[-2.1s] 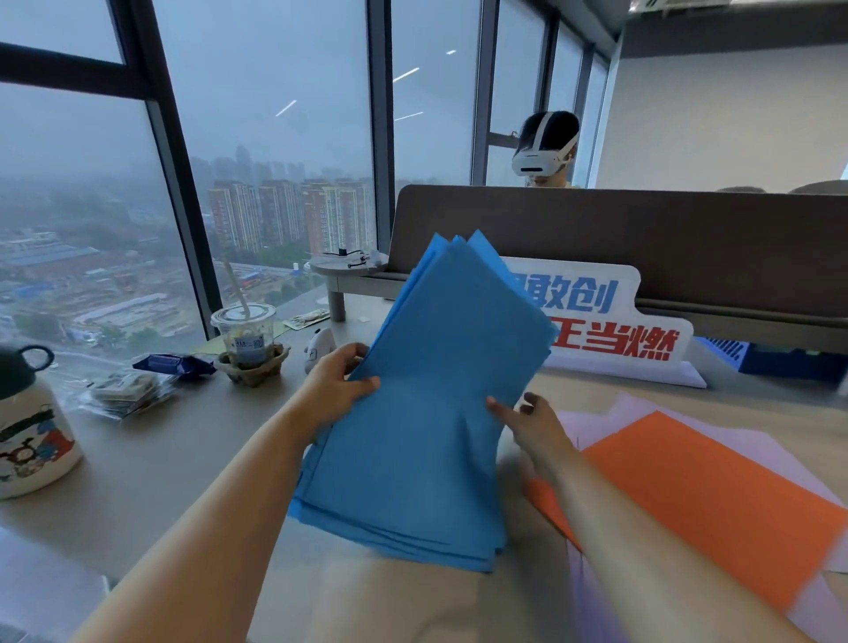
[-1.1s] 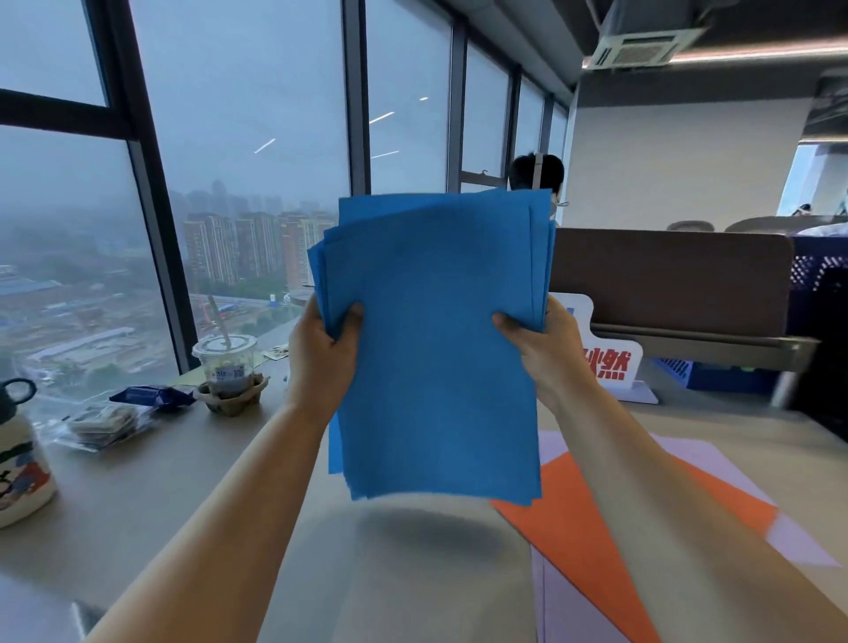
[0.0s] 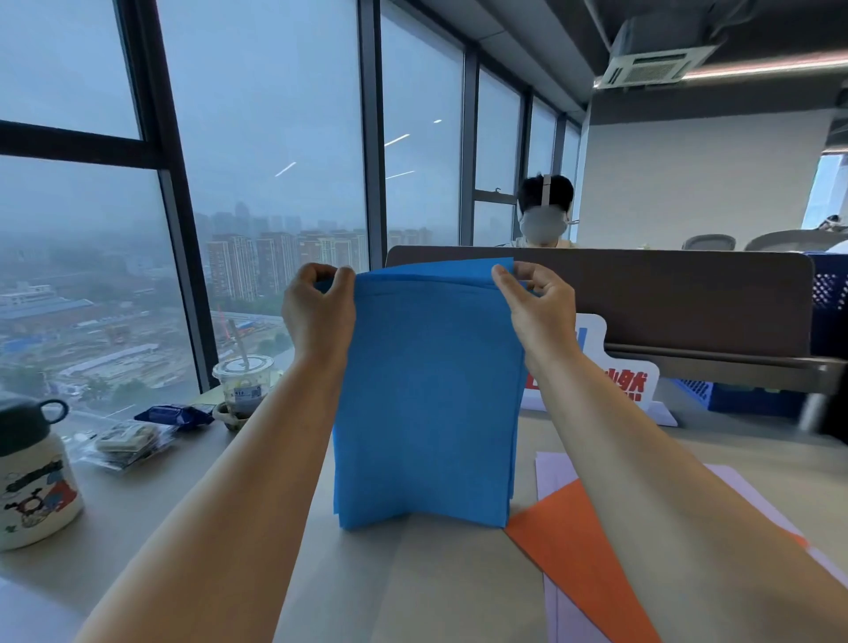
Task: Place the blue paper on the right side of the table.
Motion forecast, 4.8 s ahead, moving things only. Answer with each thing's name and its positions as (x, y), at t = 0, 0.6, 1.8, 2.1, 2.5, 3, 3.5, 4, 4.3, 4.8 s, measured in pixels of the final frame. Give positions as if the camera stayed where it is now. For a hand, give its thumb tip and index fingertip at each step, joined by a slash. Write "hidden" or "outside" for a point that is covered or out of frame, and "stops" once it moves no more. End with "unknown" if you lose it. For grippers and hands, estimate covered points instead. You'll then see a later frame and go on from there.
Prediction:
stack of blue paper: (429, 395) (428, 398) (412, 403) (433, 376) (433, 391) (487, 433) outside outside outside outside
single orange sheet: (583, 557) (583, 557) (583, 557) (583, 557) (583, 557) (583, 557) (583, 557) (583, 557) (583, 557) (781, 593)
left hand: (344, 268)/(347, 278) (358, 251)/(350, 274) (369, 365)/(363, 351) (399, 360)/(379, 364) (333, 364)/(374, 359) (395, 338)/(424, 361) (750, 480)/(757, 467) outside outside (667, 541)/(603, 500)
right hand: (496, 264)/(498, 271) (518, 263)/(522, 288) (455, 387)/(453, 373) (473, 357)/(482, 349) (476, 392)/(483, 384) (532, 386)/(531, 382) outside outside outside (759, 606)/(761, 548)

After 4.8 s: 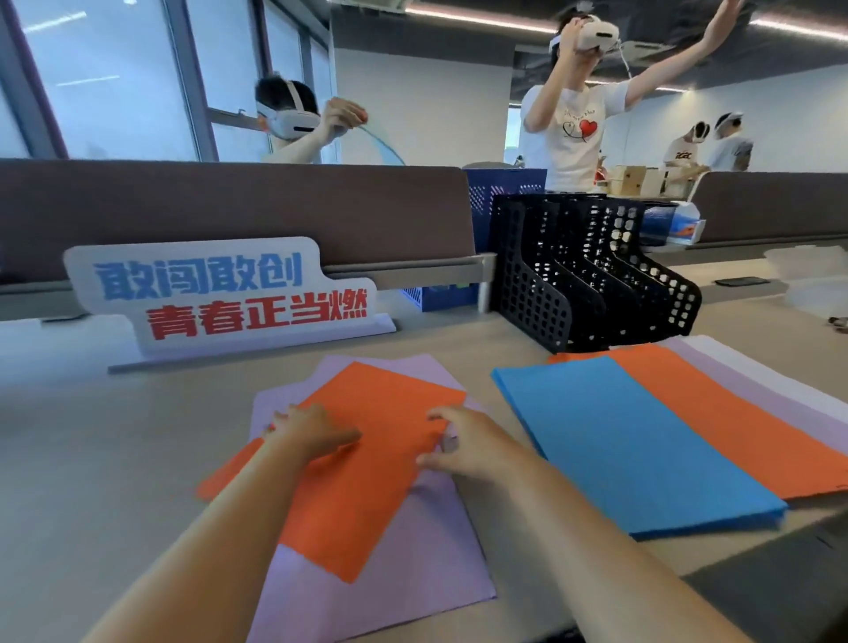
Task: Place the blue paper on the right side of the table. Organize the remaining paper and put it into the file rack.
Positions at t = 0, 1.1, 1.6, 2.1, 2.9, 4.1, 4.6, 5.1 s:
single orange sheet: (351, 457) (296, 451) (185, 446) (62, 477) stops
bunch of purple sheets: (404, 537) (404, 537) (311, 479) (288, 468) (293, 460) (269, 436) (278, 441) (267, 434)
left hand: (361, 434)/(320, 418) (252, 429)/(246, 428) (100, 474)/(115, 456) (303, 479)/(280, 428) (327, 511)/(298, 435) (327, 499)/(309, 437) (236, 486)/(279, 461) (289, 456)/(316, 413)
right hand: (414, 458)/(422, 411) (363, 471)/(407, 401) (325, 474)/(378, 418) (328, 446)/(384, 386) (365, 427)/(390, 404) (373, 429)/(396, 407) (370, 435)/(397, 408) (366, 402)/(370, 393)

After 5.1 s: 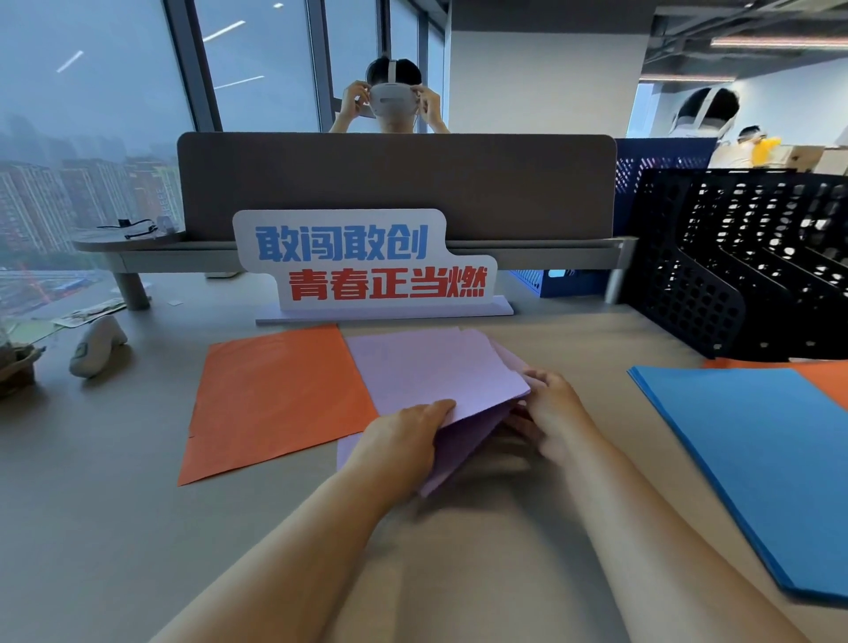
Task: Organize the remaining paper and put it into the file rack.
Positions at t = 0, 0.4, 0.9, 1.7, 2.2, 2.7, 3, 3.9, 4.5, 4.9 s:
bunch of purple sheets: (437, 391) (442, 396) (446, 412) (440, 405) (445, 406) (462, 375) (490, 366) (471, 374) (466, 377) (464, 401)
left hand: (424, 422)/(450, 384) (401, 435)/(426, 405) (426, 399)/(413, 434) (432, 413)/(453, 388) (443, 440)/(475, 431) (394, 412)/(381, 395) (415, 430)/(417, 413) (449, 471)/(442, 407) (424, 437)/(397, 409) (337, 414)/(348, 394)
right hand: (501, 380)/(503, 371) (526, 403)/(514, 399) (514, 380)/(498, 401) (509, 401)/(527, 411) (518, 377)/(519, 398) (544, 393)/(534, 383) (558, 392)/(550, 378) (528, 386)/(525, 372) (526, 395)/(516, 386) (547, 409)/(539, 412)

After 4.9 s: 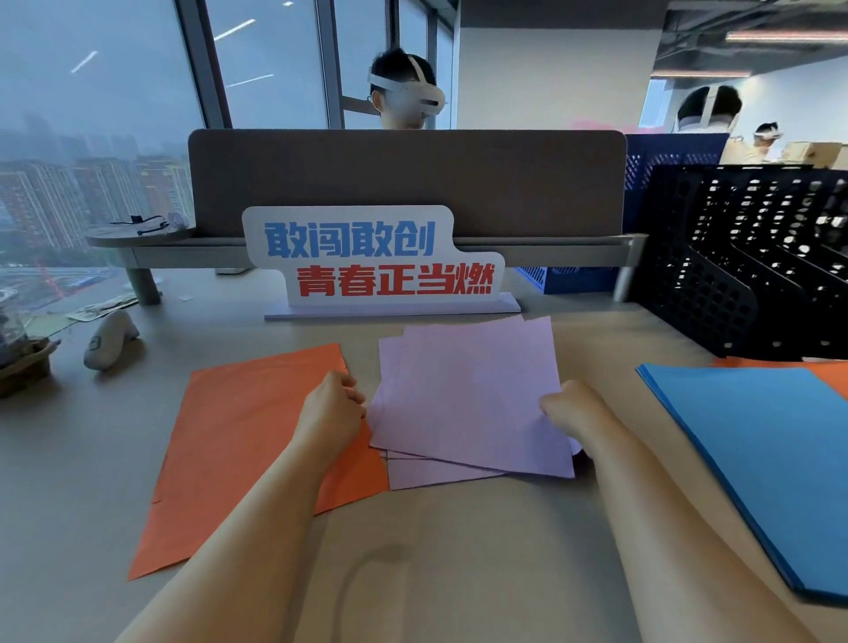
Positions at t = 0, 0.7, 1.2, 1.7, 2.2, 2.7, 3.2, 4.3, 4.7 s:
bunch of purple sheets: (470, 398) (468, 406) (461, 405) (457, 405) (454, 413) (444, 421) (447, 428) (445, 418) (453, 455)
left hand: (344, 409)/(354, 389) (382, 393)/(384, 405) (400, 419)/(376, 417) (411, 426)/(371, 358) (396, 414)/(364, 371) (337, 362)/(339, 361) (339, 351)/(348, 362) (358, 325)/(363, 334) (357, 366)/(365, 361)
right hand: (554, 407)/(545, 409) (534, 406)/(539, 401) (526, 399)/(534, 400) (512, 384)/(512, 385) (513, 399)/(506, 392) (514, 400)/(501, 368) (512, 396)/(496, 377) (499, 371)/(488, 366) (494, 383)/(498, 365)

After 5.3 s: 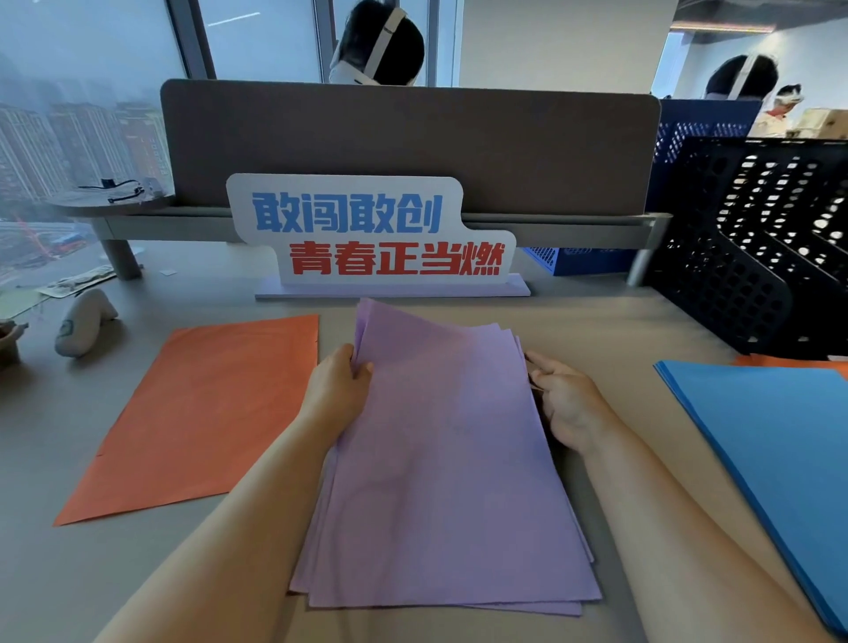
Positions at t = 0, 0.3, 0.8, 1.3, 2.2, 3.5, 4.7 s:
single orange sheet: (205, 411) (205, 411) (205, 411) (205, 411) (237, 389) outside outside
bunch of purple sheets: (444, 457) (446, 468) (448, 432) (423, 400) (413, 384) outside outside
left hand: (362, 364)/(352, 377) (372, 367)/(365, 373) (393, 367)/(391, 361) (321, 324)/(339, 339) (248, 448)/(271, 412) outside outside
right hand: (531, 379)/(512, 351) (522, 383)/(499, 362) (536, 336)/(530, 321) (482, 388)/(479, 373) (484, 405)/(476, 389) outside outside

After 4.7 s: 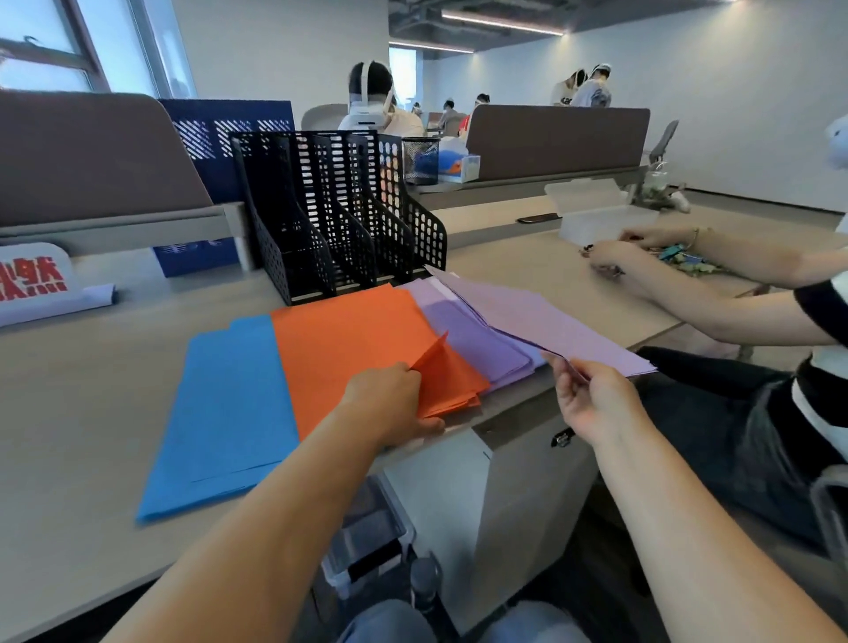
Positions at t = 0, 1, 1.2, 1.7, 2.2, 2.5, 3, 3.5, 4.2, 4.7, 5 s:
single orange sheet: (360, 351) (362, 343) (363, 342) (362, 342) (330, 303) (285, 287) (329, 344) (361, 351) (369, 362) stops
bunch of purple sheets: (537, 322) (527, 331) (528, 331) (530, 329) (483, 348) (429, 344) (446, 355) (481, 341) stops
stack of orange paper: (450, 391) (453, 384) (454, 383) (455, 378) (275, 285) (207, 273) (385, 321) (407, 405) (269, 530) stops
left hand: (442, 416)/(413, 389) (440, 405)/(414, 385) (439, 406)/(413, 390) (420, 399)/(416, 385) (314, 317)/(316, 332) (275, 316)/(282, 337) (382, 356)/(377, 363) (408, 418)/(430, 338) (317, 468)/(304, 396) (300, 454)/(311, 422) (276, 455)/(292, 404)
right hand: (565, 363)/(557, 349) (548, 372)/(538, 363) (548, 372)/(538, 362) (551, 367)/(541, 358) (530, 381)/(530, 376) (477, 365)/(481, 360) (492, 347)/(522, 331) (445, 336)/(437, 362) (376, 416)/(367, 394) (386, 410)/(367, 398) (385, 410)/(367, 397)

